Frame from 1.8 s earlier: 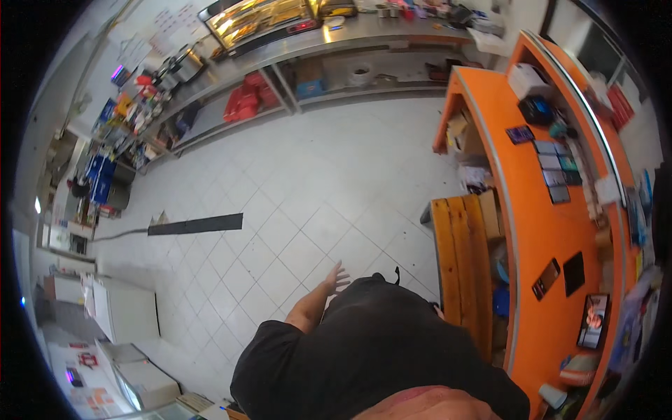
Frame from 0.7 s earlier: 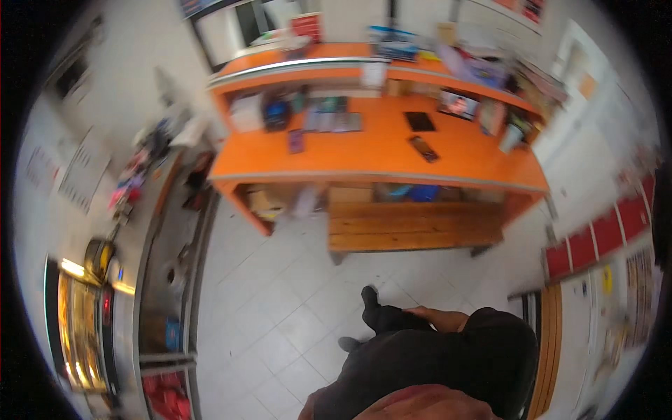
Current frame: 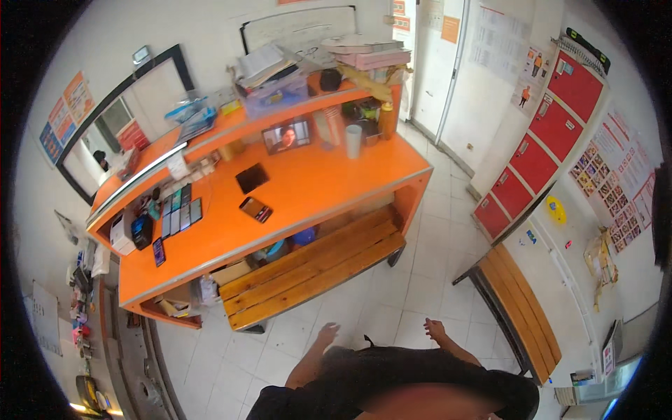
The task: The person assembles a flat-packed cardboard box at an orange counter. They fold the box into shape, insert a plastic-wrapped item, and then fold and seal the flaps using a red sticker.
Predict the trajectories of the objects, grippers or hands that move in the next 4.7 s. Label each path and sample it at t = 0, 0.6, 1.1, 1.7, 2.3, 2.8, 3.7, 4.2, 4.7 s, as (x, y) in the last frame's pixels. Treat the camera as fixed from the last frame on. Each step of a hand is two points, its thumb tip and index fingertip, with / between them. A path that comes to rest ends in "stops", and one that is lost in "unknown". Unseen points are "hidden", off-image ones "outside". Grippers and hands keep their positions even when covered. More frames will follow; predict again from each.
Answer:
stack of flat red-and-white box blanks: (374, 59) (374, 59) (374, 59) (374, 59) (374, 59) (377, 67) (372, 39) (365, 47) (361, 36)
second stack of flat box blanks: (365, 45) (365, 45) (375, 46) (362, 33) (365, 36) (382, 44) hidden hidden hidden
left hand: (339, 331)/(339, 322) (365, 210)/(364, 208) (384, 135)/(380, 133) (379, 92)/(371, 82) (372, 64)/(369, 55) (367, 61)/(368, 51) (367, 37)/(366, 26) (390, 72)/(391, 65) (387, 72)/(386, 67)
right hand: (424, 318)/(422, 326) (418, 171)/(421, 167) (356, 59)/(356, 46) (363, 28)/(360, 25) (367, 33)/(360, 27) (359, 47)/(353, 41) (385, 38)/(384, 28) (378, 49)/(380, 37) (378, 34)/(379, 21)

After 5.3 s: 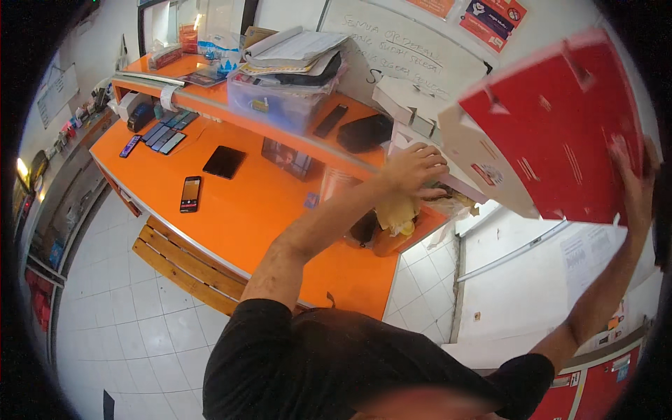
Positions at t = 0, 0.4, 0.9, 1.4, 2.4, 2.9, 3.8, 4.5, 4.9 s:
stack of flat red-and-white box blanks: (546, 136) (508, 233) (257, 248) (227, 243) (226, 276) (211, 239) (202, 216) stops
smartphone with orange screen: (190, 193) (190, 193) (190, 193) (190, 193) (189, 191) (158, 180) (153, 177) stops
left hand: (442, 192)/(445, 170) (426, 270)/(413, 210) (205, 256)/(193, 237) (169, 232)/(184, 220) (202, 206)/(179, 189) (157, 200)/(151, 171) (149, 202)/(144, 191) (189, 181)/(180, 164) (234, 182)/(237, 167)
right hand: (618, 148)/(632, 135) (564, 238)/(578, 235) (311, 278)/(317, 273) (307, 271)/(298, 265) (269, 307)/(275, 303) (251, 276)/(257, 276) (247, 261)/(263, 265) (243, 265)/(255, 266) (245, 289)/(262, 288)

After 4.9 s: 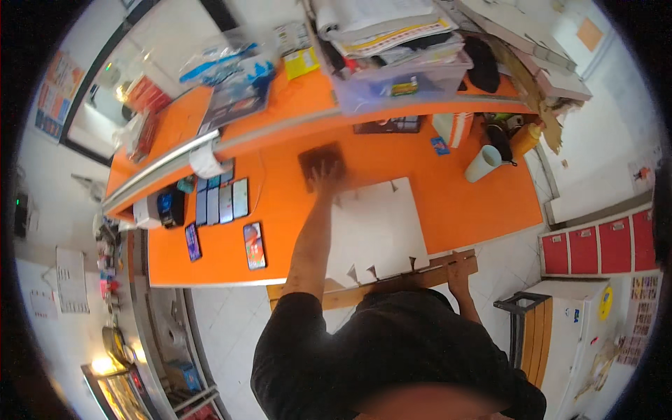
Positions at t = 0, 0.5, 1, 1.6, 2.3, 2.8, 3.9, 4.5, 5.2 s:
black folding case: (321, 165) (282, 165) stops
clear and blue plastic tissue pack: (226, 65) (226, 65) (230, 68) (225, 81) (402, 229) (401, 231) (326, 178) stops
white paper tissues: hidden hidden hidden hidden hidden hidden (458, 203) (449, 219) (450, 201)
left hand: (344, 177)/(330, 162) (303, 172)/(298, 161) (193, 63)/(174, 69) (190, 129)/(172, 127) (395, 251)/(374, 231) (388, 256)/(381, 242) (316, 198)/(302, 197) (326, 252)/(308, 249) (341, 276)/(343, 271)
right hand: (443, 264)/(453, 251) (459, 272)/(465, 267) (451, 257)/(448, 260) (445, 255)/(444, 247) (424, 237)/(427, 220) (411, 245)/(412, 239) (447, 208)/(462, 194) (422, 224)/(417, 211) (418, 197)/(418, 181)

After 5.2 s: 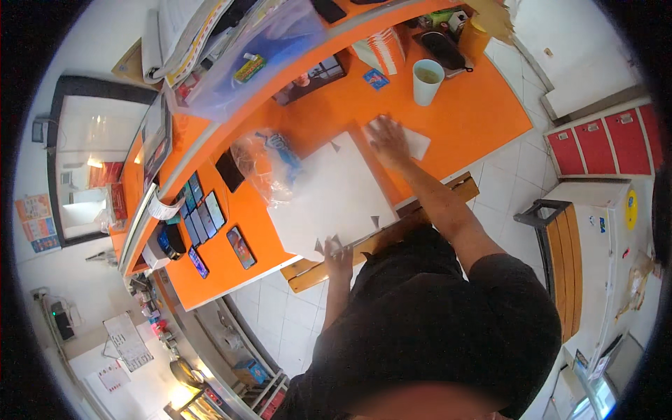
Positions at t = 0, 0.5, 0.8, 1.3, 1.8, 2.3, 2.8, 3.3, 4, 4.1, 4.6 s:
clear and blue plastic tissue pack: (269, 165) (269, 165) (269, 165) (269, 165) (269, 165) (269, 165) (269, 165) (269, 165) (266, 163) (283, 177) (137, 91)
white paper tissues: (402, 140) (456, 144) (455, 131) (455, 131) (464, 116) (470, 93) stops
pale green plastic cup: (426, 82) (426, 82) (426, 82) (447, 85) (492, 109) (500, 77) (501, 75) (494, 80) stops
left hand: (328, 246)/(330, 239) (318, 247)/(327, 243) (338, 242)/(358, 242) (432, 194)/(428, 184) (471, 151)/(461, 125) (471, 122)/(454, 97) (459, 148)/(437, 122) (405, 257)/(409, 250) (276, 181)/(252, 174) (255, 185)/(245, 178) (114, 120)/(101, 117)
right hand: (374, 143)/(367, 127) (428, 148)/(426, 130) (423, 107)/(449, 88) (428, 95)/(449, 78) (474, 117)/(488, 102) (485, 83)/(500, 74) (486, 82)/(500, 74) (460, 182)/(468, 163) (433, 233)/(444, 230) (448, 245)/(445, 232) (448, 246)/(448, 239)

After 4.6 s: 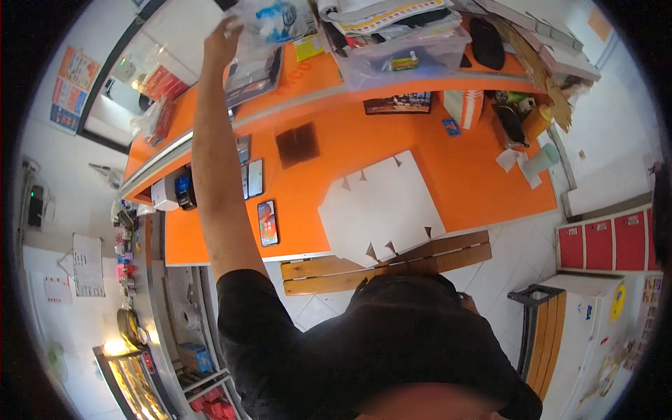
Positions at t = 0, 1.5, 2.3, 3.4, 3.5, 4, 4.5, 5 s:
clear and blue plastic tissue pack: (275, 21) (279, 29) (279, 29) (279, 29) (279, 29) (279, 29) (279, 29) (255, 70)
clear acrylic sign holder: (252, 69) (482, 112) (176, 76) (194, 59) stops
dark laminated food menu: (252, 79) (252, 79) (252, 79) (271, 79) (263, 79) (190, 73) outside outside
left hand: (241, 29)/(225, 18) (434, 196)/(448, 184) (187, 94)/(182, 95) (248, 74)/(242, 77) (243, 74)/(238, 73) (175, 125)/(145, 129) outside (289, 57)/(265, 43)
right hand: (453, 295)/(454, 290) (491, 149)/(491, 129) (465, 224)/(463, 223) (450, 247)/(453, 241) (446, 239)/(449, 233) (396, 170)/(405, 128) outside outside

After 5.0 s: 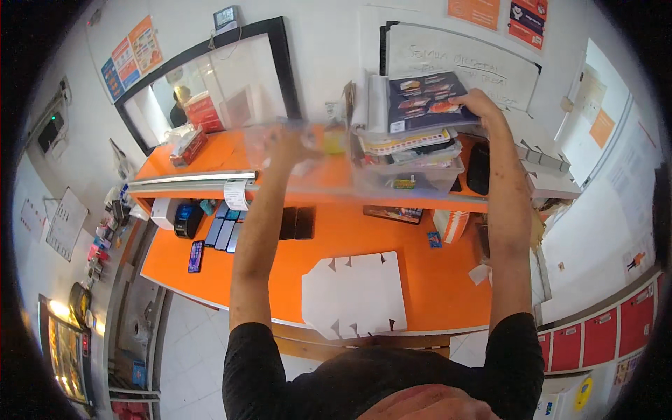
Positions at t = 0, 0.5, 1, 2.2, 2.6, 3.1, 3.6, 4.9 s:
clear and blue plastic tissue pack: (286, 145) (287, 103) (341, 121) hidden hidden hidden hidden hidden
dark laminated food menu: (428, 102) (401, 111) (401, 111) hidden hidden hidden hidden hidden
left hand: (316, 145)/(302, 124) (276, 109)/(277, 99) (359, 127)/(348, 109) (389, 333)/(378, 305) (371, 350)/(372, 319) (361, 351)/(359, 327) (355, 351)/(354, 327) (354, 352)/(355, 328)
right hand: (452, 101)/(454, 94) (398, 113)/(422, 67) (416, 146)/(431, 120) (402, 328)/(401, 317) (379, 344)/(379, 334) (369, 343)/(369, 339) (363, 346)/(366, 343) (361, 345)/(368, 342)

